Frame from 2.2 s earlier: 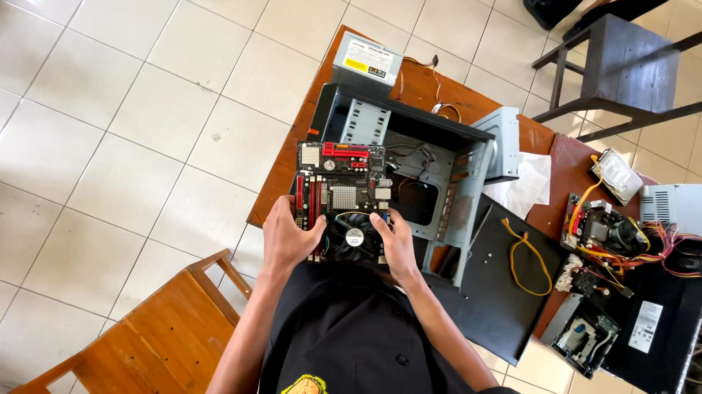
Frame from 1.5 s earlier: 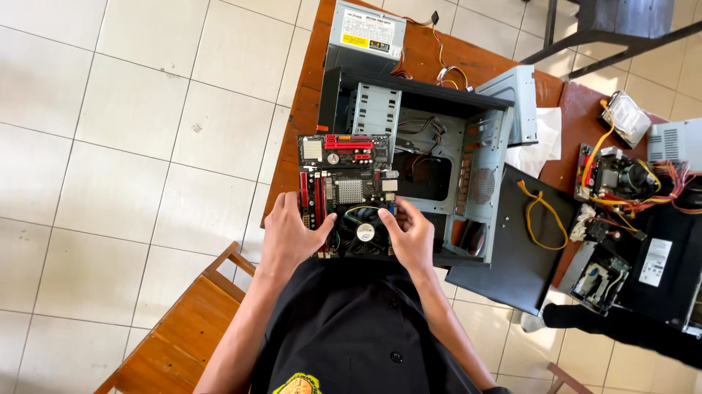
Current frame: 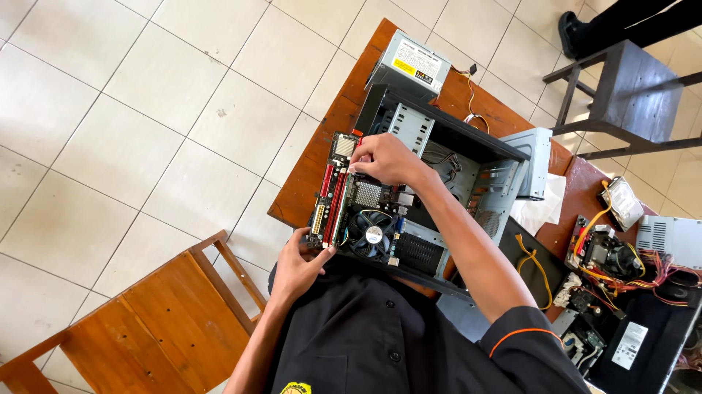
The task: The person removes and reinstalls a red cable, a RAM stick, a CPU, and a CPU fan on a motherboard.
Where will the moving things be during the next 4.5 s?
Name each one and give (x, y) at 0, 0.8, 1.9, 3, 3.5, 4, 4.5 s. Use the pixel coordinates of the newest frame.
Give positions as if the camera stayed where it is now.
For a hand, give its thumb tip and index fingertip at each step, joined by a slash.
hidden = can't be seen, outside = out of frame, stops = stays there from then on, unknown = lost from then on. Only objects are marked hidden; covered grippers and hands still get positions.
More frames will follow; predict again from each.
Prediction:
green RAM stick: (339, 208) (339, 208) (363, 205) (505, 297) (496, 290) stops
left hand: (332, 250)/(313, 230) (335, 243)/(307, 213) (326, 201)/(317, 178) (395, 227)/(399, 226) (368, 216)/(371, 217) (344, 219)/(349, 216) (328, 227)/(342, 219)
right hand: (352, 165)/(350, 168) (350, 193)/(357, 203) (363, 201)/(371, 223) (500, 299)/(502, 297) (492, 297)/(492, 291) (478, 297)/(492, 289) (484, 299)/(496, 290)

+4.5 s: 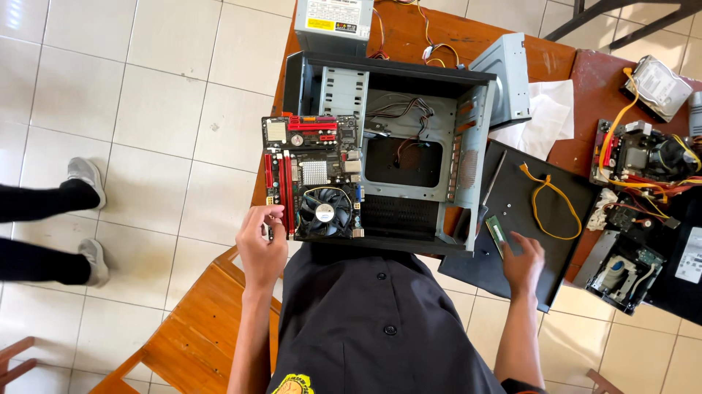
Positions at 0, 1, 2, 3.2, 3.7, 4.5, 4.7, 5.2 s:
black and red motherboard with CPU fan: (314, 177) (315, 176) (324, 193) (326, 251) (321, 213) (302, 189) (288, 189) (309, 186)
left hand: (276, 221)/(284, 210) (281, 219)/(262, 206) (293, 240)/(296, 178) (296, 287)/(311, 193) (345, 270)/(264, 184) (283, 195)/(245, 186) (253, 189)/(238, 186) (274, 186)/(261, 180)
right hand: (500, 243)/(511, 231) (360, 212)/(364, 201) (355, 270)/(367, 251) (363, 323)/(350, 263) (381, 258)/(376, 232) (355, 207)/(359, 193) (329, 204)/(343, 184) (344, 198)/(361, 184)

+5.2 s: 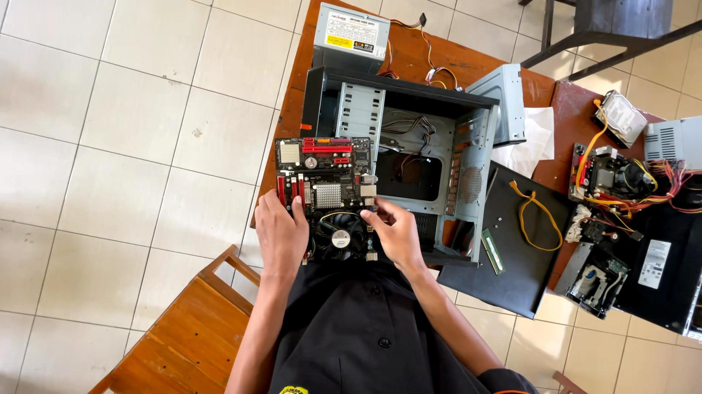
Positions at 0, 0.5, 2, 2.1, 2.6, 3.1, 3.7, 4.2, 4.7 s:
left hand: (294, 199)/(277, 193) (301, 204)/(275, 183) (352, 237)/(320, 207) (352, 238)/(317, 206) (353, 236)/(318, 205) (352, 237)/(318, 206) (350, 237)/(317, 205) (306, 265)/(311, 244) (312, 257)/(312, 256)
right hand: (362, 212)/(375, 198) (378, 215)/(375, 207) (362, 211)/(363, 214) (369, 205)/(361, 209) (356, 261)/(365, 254) (357, 257)/(363, 254) (359, 256)/(365, 252) (362, 261)/(366, 250) (354, 259)/(361, 255)

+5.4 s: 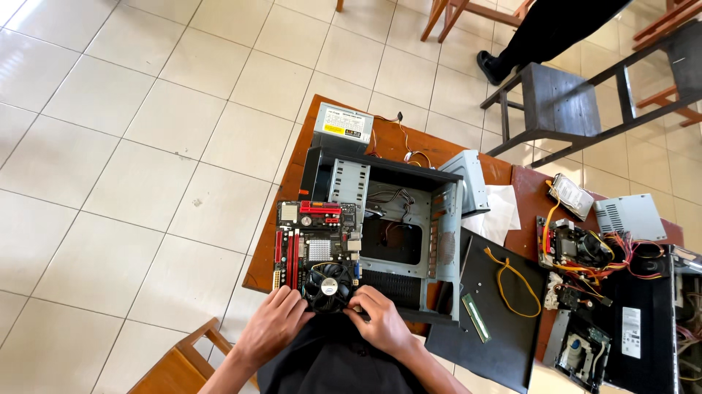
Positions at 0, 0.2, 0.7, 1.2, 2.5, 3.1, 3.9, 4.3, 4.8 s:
black and red motherboard with CPU fan: (318, 253) (318, 252) (318, 254) (319, 251) (321, 248) (321, 249) (325, 252) (335, 251) (333, 251)
left hand: (315, 312)/(301, 311) (318, 308)/(301, 320) (300, 271)/(305, 259) (308, 267)/(312, 265) (317, 290)/(332, 258) (347, 278)/(342, 272) (351, 266)/(353, 268) (352, 264)/(352, 265) (355, 276)/(353, 270)
right hand: (344, 309)/(353, 310) (344, 309)/(352, 310) (334, 315)/(347, 279) (331, 308)/(340, 273) (367, 285)/(362, 274) (356, 294)/(362, 273) (359, 284)/(359, 272) (359, 276)/(353, 268) (360, 277)/(352, 267)

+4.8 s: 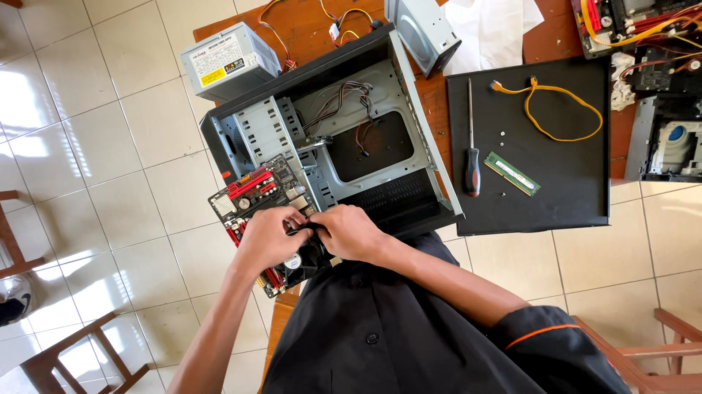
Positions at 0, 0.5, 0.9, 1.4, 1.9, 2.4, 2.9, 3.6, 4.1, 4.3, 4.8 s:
black and red motherboard with CPU fan: (274, 224) (275, 224) (275, 221) (276, 222) (271, 226) (270, 227) (261, 233) (263, 236) (266, 234) (259, 241) (267, 228)
left hand: (308, 236)/(306, 229) (308, 237)/(304, 227) (308, 234)/(299, 229) (308, 234)/(304, 226) (325, 264)/(324, 259) (323, 270)/(318, 266) (281, 293)/(271, 291) (296, 290)/(260, 281) (296, 284)/(270, 273) (292, 292)/(260, 275) (270, 254)/(228, 245)
right hand: (321, 228)/(312, 220) (322, 228)/(310, 220) (321, 222)/(322, 210) (324, 224)/(322, 208) (341, 265)/(337, 253) (338, 265)/(336, 257) (307, 285)/(295, 254) (267, 299)/(277, 288) (287, 282)/(290, 275) (289, 297)/(275, 287) (278, 252)/(287, 234)

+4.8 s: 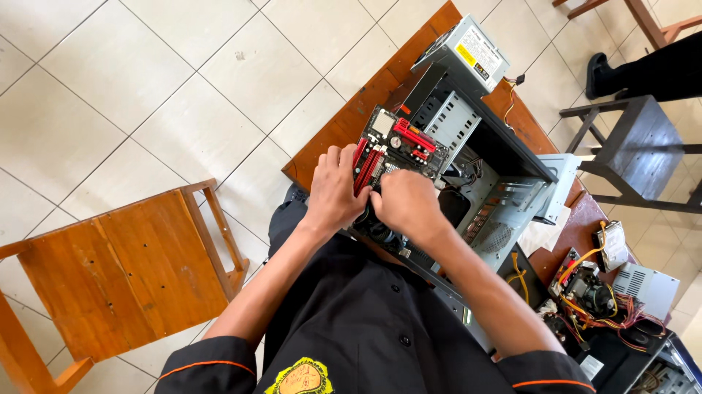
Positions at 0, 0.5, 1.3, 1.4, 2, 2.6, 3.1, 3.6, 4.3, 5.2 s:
left hand: (367, 190)/(354, 147) (371, 184)/(357, 141) (369, 180)/(357, 139) (346, 178)/(354, 150) (339, 231)/(333, 177) (345, 231)/(333, 179) (344, 227)/(332, 176) (337, 217)/(328, 214) (342, 219)/(336, 220) (349, 223)/(336, 216)
right hand: (373, 196)/(389, 193) (377, 191)/(389, 192) (376, 195)/(387, 181) (369, 242)/(400, 176) (349, 222)/(359, 219) (352, 224)/(356, 218) (355, 221)/(358, 217) (353, 222)/(366, 217) (359, 225)/(372, 221) (362, 230)/(364, 215)

